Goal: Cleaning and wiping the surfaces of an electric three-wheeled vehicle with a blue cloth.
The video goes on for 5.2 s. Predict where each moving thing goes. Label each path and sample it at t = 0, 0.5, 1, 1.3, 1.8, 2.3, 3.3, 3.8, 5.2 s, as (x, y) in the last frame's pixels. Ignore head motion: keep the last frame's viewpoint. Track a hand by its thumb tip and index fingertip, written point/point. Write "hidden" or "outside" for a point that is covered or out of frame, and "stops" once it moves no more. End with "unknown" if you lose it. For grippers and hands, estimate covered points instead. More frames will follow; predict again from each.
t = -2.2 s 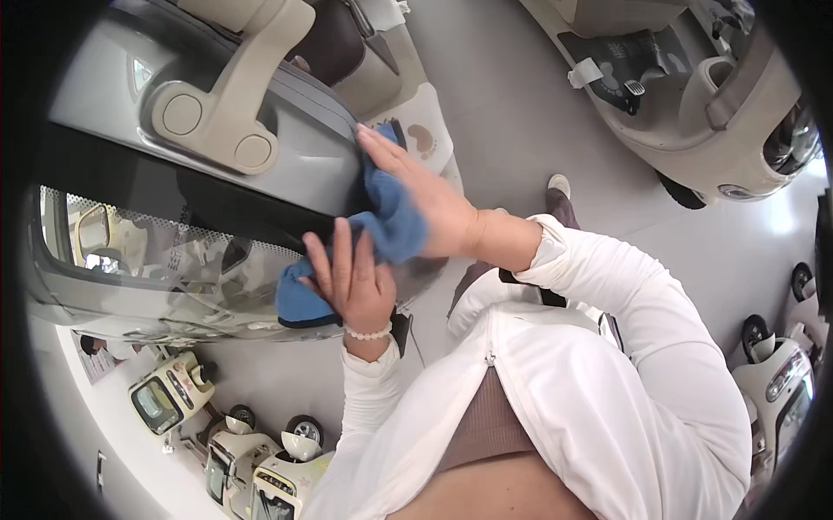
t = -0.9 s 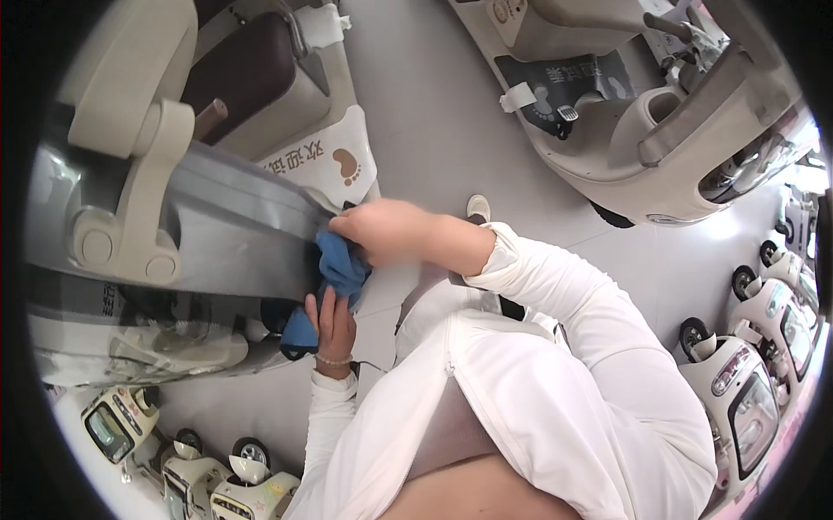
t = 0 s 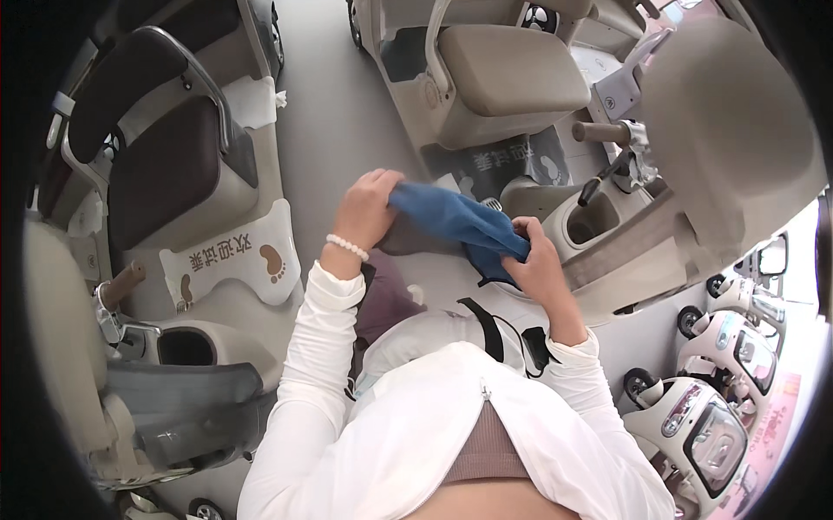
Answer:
blue cloth with gray reverse side: (458, 224) (413, 129) (446, 64) (460, 11) outside outside outside outside outside
left hand: (389, 198)/(398, 177) (351, 110)/(368, 97) (379, 46)/(389, 47) outside outside outside outside outside outside
right hand: (505, 257)/(513, 226) (457, 149)/(471, 138) (495, 79)/(505, 80) (509, 38)/(516, 43) outside outside outside outside outside

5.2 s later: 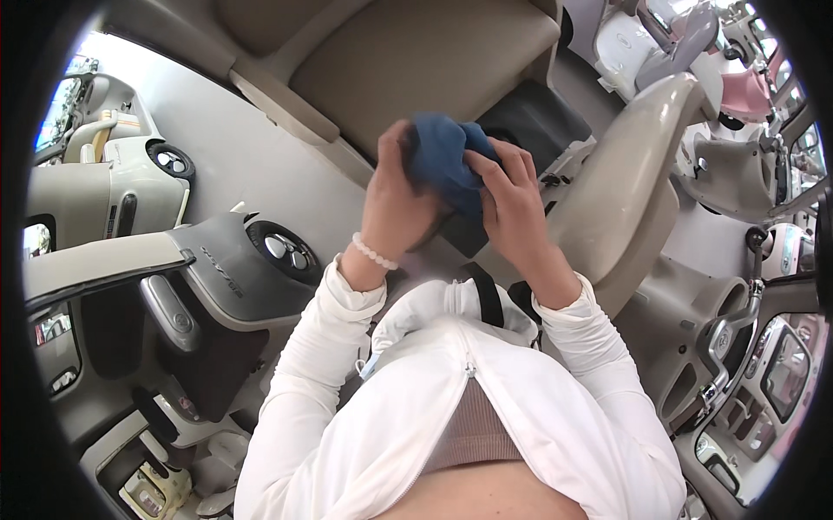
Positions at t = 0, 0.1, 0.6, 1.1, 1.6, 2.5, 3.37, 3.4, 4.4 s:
blue cloth with gray reverse side: (445, 159) (385, 133) (260, 87) (312, 124) (289, 121) (328, 116) (327, 141) (334, 143) (359, 160)
left hand: (426, 183)/(415, 125) (357, 157)/(344, 102) (258, 129)/(255, 84) (293, 173)/(309, 140) (262, 160)/(265, 112) (273, 136)/(297, 109) (310, 153)/(302, 124) (323, 158)/(314, 127) (331, 184)/(340, 146)
right hand: (484, 184)/(464, 153) (433, 151)/(405, 120) (272, 99)/(265, 60) (324, 141)/(313, 103) (309, 160)/(302, 133) (367, 136)/(357, 112) (377, 153)/(367, 134) (388, 159)/(380, 141) (397, 155)/(380, 140)

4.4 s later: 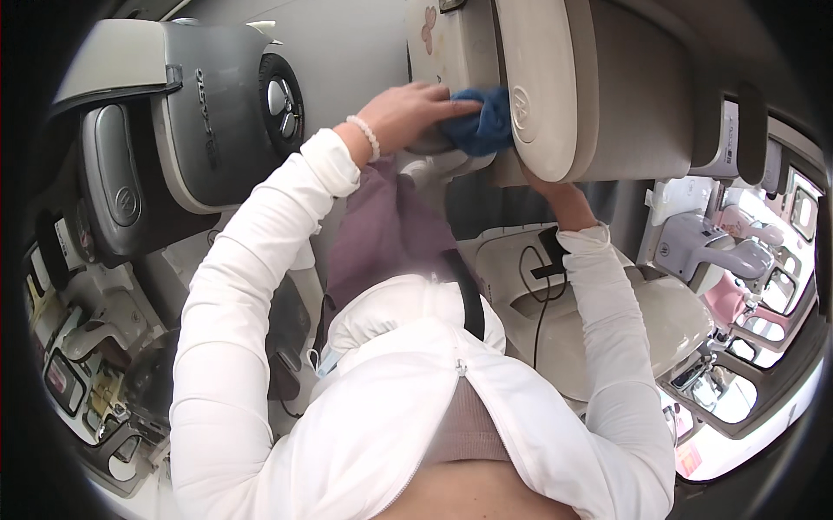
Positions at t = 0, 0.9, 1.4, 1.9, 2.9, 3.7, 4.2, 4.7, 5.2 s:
blue cloth with gray reverse side: (476, 123) (482, 150) (553, 6) hidden hidden hidden hidden hidden outside
left hand: (425, 117)/(477, 98) (458, 137)/(475, 104) outside unknown
right hand: (508, 150)/(510, 125) (476, 212)/(480, 176) (559, 135)/(565, 91) unknown

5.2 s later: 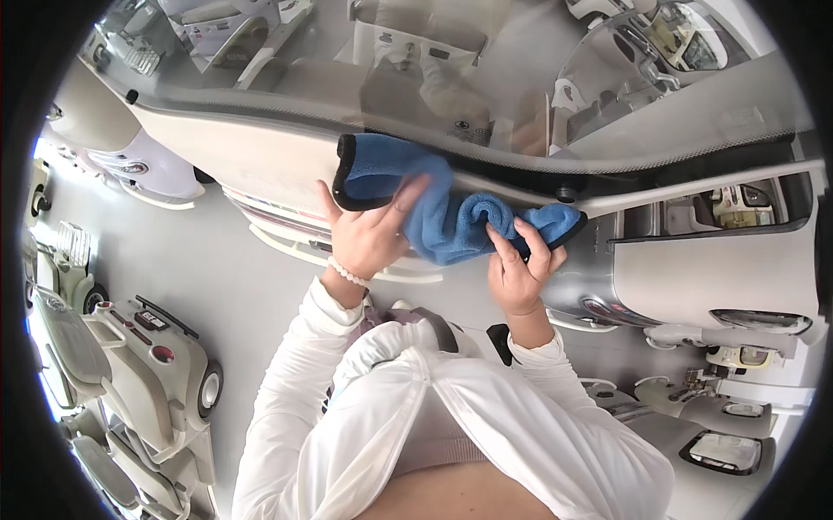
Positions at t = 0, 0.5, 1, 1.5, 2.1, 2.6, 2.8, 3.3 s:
blue cloth with gray reverse side: (442, 208) (417, 208) (264, 171) (221, 146) (426, 198) (330, 111) (210, 79) (222, 126)
left hand: (407, 220)/(430, 182) (375, 214)/(398, 187) (249, 178)/(250, 147) (234, 132)/(164, 105) (396, 213)/(411, 161) (318, 128)/(317, 77) (222, 78)/(174, 30) (216, 124)/(176, 97)
right hand: (505, 248)/(493, 228) (453, 247)/(450, 214) (306, 210)/(276, 175) (269, 177)/(247, 153) (434, 212)/(454, 181) (381, 184)/(444, 141) (315, 162)/(314, 111) (286, 166)/(268, 145)

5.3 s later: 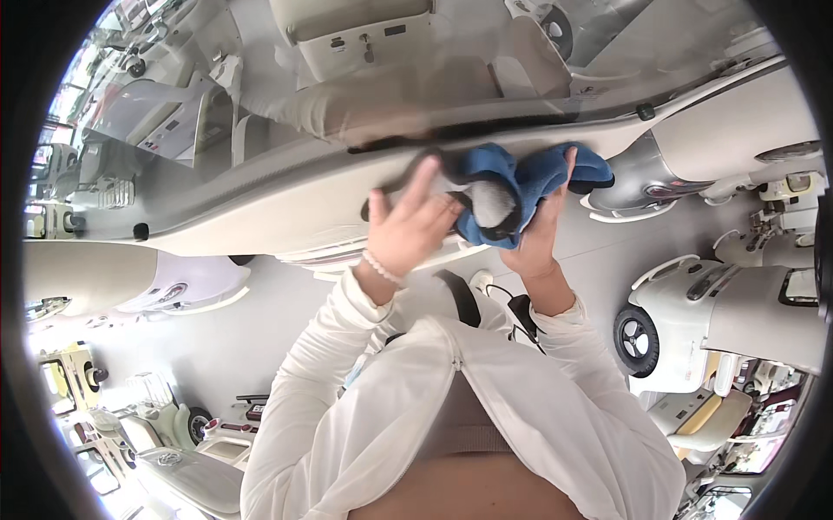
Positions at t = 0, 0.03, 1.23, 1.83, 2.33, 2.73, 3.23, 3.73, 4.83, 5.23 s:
blue cloth with gray reverse side: (501, 188) (483, 191) (445, 179) (321, 224) (203, 208) (133, 153) (249, 184) (233, 201) (313, 241) (338, 258)
left hand: (442, 212)/(449, 203) (424, 217)/(429, 203) (431, 233)/(411, 181) (309, 239)/(293, 222) (192, 225)/(189, 183) (130, 159)/(77, 124) (255, 227)/(231, 196) (173, 191)/(178, 166) (309, 241)/(301, 224) (324, 271)/(315, 265)
right hand: (489, 209)/(523, 175) (480, 210)/(513, 179) (450, 205)/(486, 169) (337, 236)/(342, 217) (233, 242)/(201, 230) (200, 243)/(167, 218) (315, 262)/(284, 243) (284, 244)/(263, 208) (351, 266)/(334, 254) (363, 258)/(365, 236)

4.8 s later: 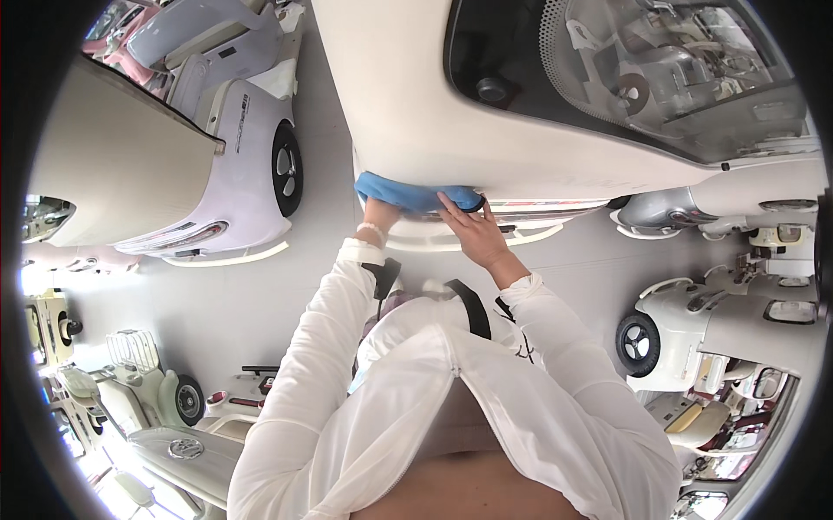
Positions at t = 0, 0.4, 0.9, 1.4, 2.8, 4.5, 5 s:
blue cloth with gray reverse side: (416, 196) (438, 219) (488, 208) (585, 148) (537, 155) (494, 159) (560, 181)
left hand: (405, 196)/(398, 178) (422, 229)/(404, 223) (460, 217)/(444, 211) (552, 165)/(567, 140) (519, 181)/(514, 143) (481, 192)/(487, 161) (530, 205)/(551, 164)
right hand: (462, 228)/(445, 214) (467, 223)/(472, 203) (528, 202)/(529, 189) (626, 169)/(640, 160) (543, 199)/(563, 153) (515, 198)/(528, 153) (568, 216)/(607, 168)

